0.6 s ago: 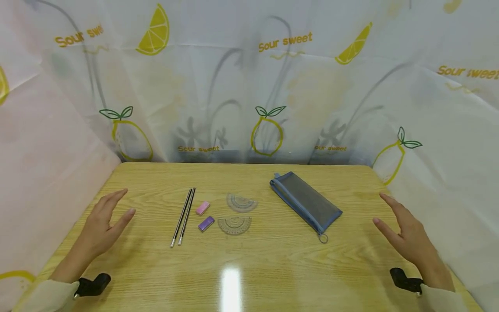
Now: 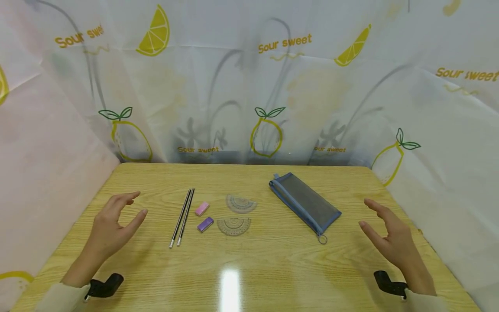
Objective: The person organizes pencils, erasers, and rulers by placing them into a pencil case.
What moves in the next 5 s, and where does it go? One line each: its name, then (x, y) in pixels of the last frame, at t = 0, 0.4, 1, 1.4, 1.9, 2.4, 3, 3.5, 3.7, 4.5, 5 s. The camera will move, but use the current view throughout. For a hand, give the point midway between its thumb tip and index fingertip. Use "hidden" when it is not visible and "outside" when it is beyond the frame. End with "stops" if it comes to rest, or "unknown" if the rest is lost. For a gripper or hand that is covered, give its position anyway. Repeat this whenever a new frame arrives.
left hand: (136, 203) (146, 203) (170, 207) (186, 211) (198, 213) (209, 215) (221, 225) (226, 227) stops
right hand: (360, 213) (344, 217) (328, 222) (321, 224) (315, 229) (312, 231) (311, 234) (308, 235) (308, 235) (308, 227) (309, 224)

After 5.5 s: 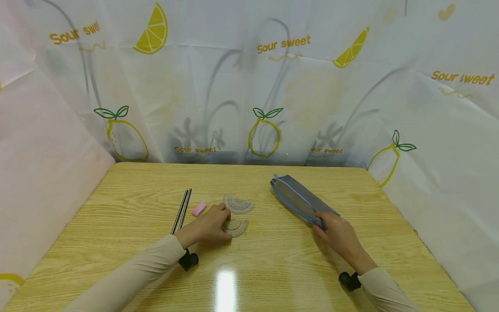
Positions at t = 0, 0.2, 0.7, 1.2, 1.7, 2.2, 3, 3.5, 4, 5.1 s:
clear plastic protractor: (234, 226) (234, 226) (234, 227) (235, 226) (235, 224) (238, 223) (240, 222) (243, 218) (250, 214) (263, 208)
left hand: (225, 231) (225, 231) (225, 231) (225, 230) (225, 231) (230, 231) (232, 230) (236, 222) (243, 218) (257, 210)

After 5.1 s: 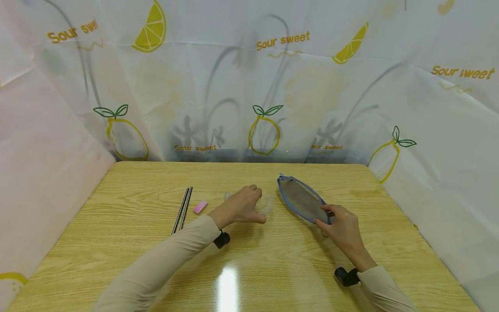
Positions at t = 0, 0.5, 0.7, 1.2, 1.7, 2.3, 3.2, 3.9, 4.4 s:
clear plastic protractor: (264, 205) (271, 200) (273, 199) (280, 199) (290, 199) (299, 204) (307, 210) (311, 213) (312, 214)
left hand: (258, 208) (264, 203) (267, 202) (273, 202) (285, 202) (292, 209) (298, 215) (306, 217) (304, 220)

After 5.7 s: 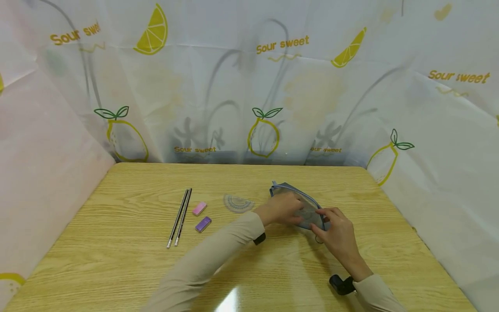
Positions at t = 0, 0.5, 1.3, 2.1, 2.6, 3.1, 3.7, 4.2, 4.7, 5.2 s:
left hand: (297, 216) (286, 209) (272, 204) (263, 194) (256, 192) (250, 195) (239, 201) (236, 206) stops

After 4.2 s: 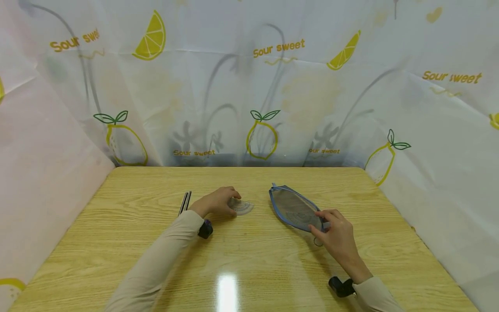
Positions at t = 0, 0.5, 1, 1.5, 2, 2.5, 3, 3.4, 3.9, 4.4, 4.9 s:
clear plastic protractor: (239, 206) (240, 206) (240, 206) (241, 205) (241, 205) (242, 204) (243, 203) (244, 202) (246, 201) (253, 201) (263, 203)
left hand: (235, 207) (235, 207) (235, 207) (236, 208) (235, 208) (235, 206) (237, 205) (238, 203) (241, 203) (249, 204) (257, 205)

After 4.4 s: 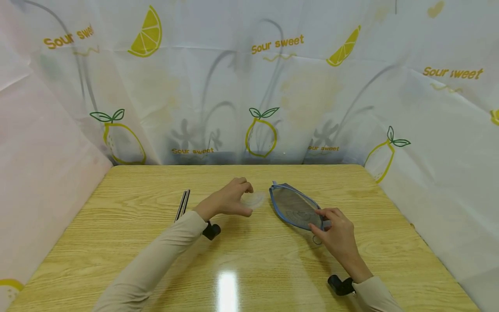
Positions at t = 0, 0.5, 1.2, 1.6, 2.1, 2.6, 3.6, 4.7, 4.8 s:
clear plastic protractor: (253, 200) (263, 201) (278, 205) (284, 208) (289, 207) (293, 207) (299, 210) (303, 215) (303, 215)
left hand: (248, 202) (256, 204) (272, 210) (278, 212) (285, 212) (290, 211) (296, 212) (297, 217) (296, 217)

